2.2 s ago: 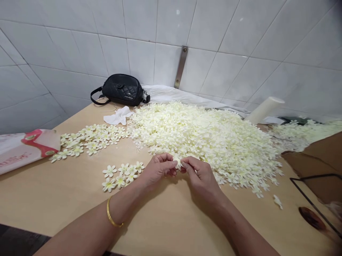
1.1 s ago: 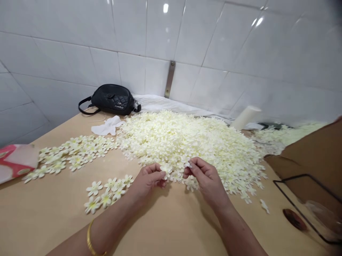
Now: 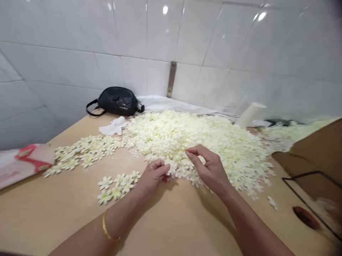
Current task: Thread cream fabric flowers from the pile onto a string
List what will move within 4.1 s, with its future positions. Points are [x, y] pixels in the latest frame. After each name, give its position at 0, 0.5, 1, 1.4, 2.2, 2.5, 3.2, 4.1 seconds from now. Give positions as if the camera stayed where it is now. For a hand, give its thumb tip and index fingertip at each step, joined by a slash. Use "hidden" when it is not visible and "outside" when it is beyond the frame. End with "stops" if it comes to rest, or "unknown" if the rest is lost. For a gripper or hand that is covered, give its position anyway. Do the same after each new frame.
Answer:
right hand: [190, 154]/[187, 156] [174, 166]/[170, 170] [179, 161]/[178, 163] [217, 127]/[214, 129] [170, 167]/[167, 171] [173, 167]/[168, 173] [175, 167]/[170, 173] [175, 168]/[171, 173]

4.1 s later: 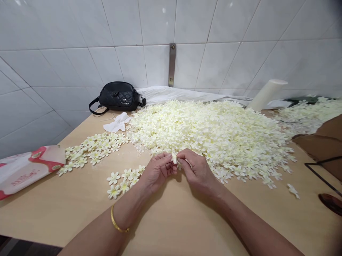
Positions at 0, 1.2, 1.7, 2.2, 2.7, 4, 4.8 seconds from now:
stack of cream fabric flowers: [174, 156] [178, 157] [175, 159] [178, 159] [176, 158] [173, 158] [183, 151]
left hand: [173, 155]/[172, 160] [175, 161]/[174, 162] [177, 160]/[173, 162] [177, 160]/[173, 162] [175, 157]/[170, 161] [172, 155]/[168, 163] [182, 143]/[183, 152]
right hand: [182, 159]/[177, 165] [183, 155]/[184, 161] [182, 157]/[181, 165] [233, 126]/[228, 132] [229, 115]/[223, 118] [197, 114]/[194, 116] [188, 147]/[184, 150]

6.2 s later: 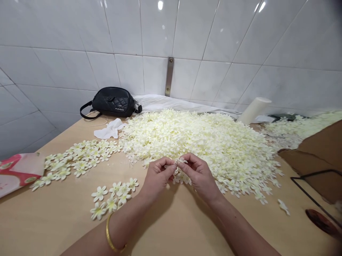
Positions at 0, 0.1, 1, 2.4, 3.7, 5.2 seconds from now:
stack of cream fabric flowers: [178, 164] [179, 164] [174, 164] [172, 162] [165, 159] [171, 162]
left hand: [179, 165]/[177, 170] [179, 165]/[177, 168] [174, 160]/[171, 168] [172, 160]/[168, 164] [165, 154]/[163, 160] [172, 161]/[166, 153]
right hand: [180, 162]/[181, 166] [180, 163]/[182, 167] [181, 166]/[173, 162] [211, 128]/[206, 130] [179, 123]/[177, 126] [183, 159]/[177, 162]

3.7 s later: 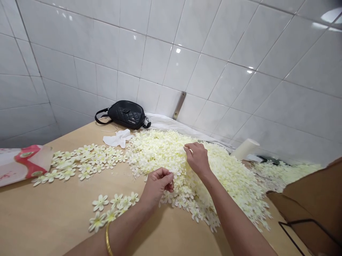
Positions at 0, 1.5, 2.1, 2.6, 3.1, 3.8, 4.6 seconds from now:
stack of cream fabric flowers: [174, 178] [177, 182] [179, 188] [182, 188] [184, 188] [182, 189] [182, 184]
left hand: [175, 174]/[171, 179] [180, 181]/[174, 172] [181, 186]/[182, 178] [184, 191]/[181, 180] [184, 187]/[179, 185] [184, 185]/[180, 189] [181, 185]/[179, 189]
right hand: [187, 148]/[185, 150] [190, 181]/[184, 183] [187, 192]/[180, 194] [187, 192]/[183, 198] [188, 188]/[184, 194] [188, 188]/[183, 195] [196, 181]/[194, 186]

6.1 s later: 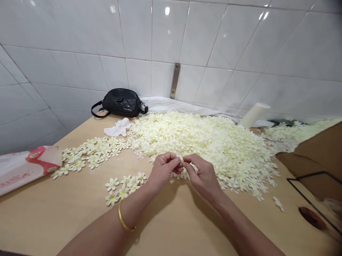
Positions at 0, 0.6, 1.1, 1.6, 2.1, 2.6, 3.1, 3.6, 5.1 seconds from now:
left hand: [183, 158]/[180, 164] [185, 161]/[182, 165] [187, 162]/[188, 166] [186, 166]/[186, 167] [184, 163]/[183, 165] [185, 164]/[183, 167] [184, 160]/[184, 166] [183, 158]/[184, 165] [187, 165]/[185, 168]

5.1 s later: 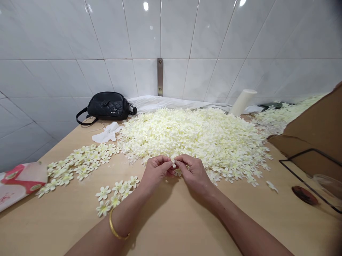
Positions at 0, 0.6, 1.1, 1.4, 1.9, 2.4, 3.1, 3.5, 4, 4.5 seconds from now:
stack of cream fabric flowers: [173, 162] [170, 159] [168, 158] [168, 157] [168, 156] [163, 153] [167, 156] [163, 154] [162, 153] [167, 159]
left hand: [176, 163]/[174, 166] [171, 157]/[169, 161] [168, 154]/[166, 159] [168, 156]/[167, 159] [167, 155]/[167, 159] [162, 151]/[162, 158] [167, 155]/[167, 157] [163, 153]/[162, 158] [162, 151]/[160, 157] [168, 156]/[167, 162]
right hand: [178, 162]/[174, 168] [207, 135]/[202, 139] [204, 124]/[199, 123] [175, 152]/[173, 154] [168, 150]/[171, 155] [168, 157]/[166, 153] [170, 154]/[166, 155] [177, 136]/[173, 137] [176, 127]/[172, 125] [173, 161]/[167, 161]

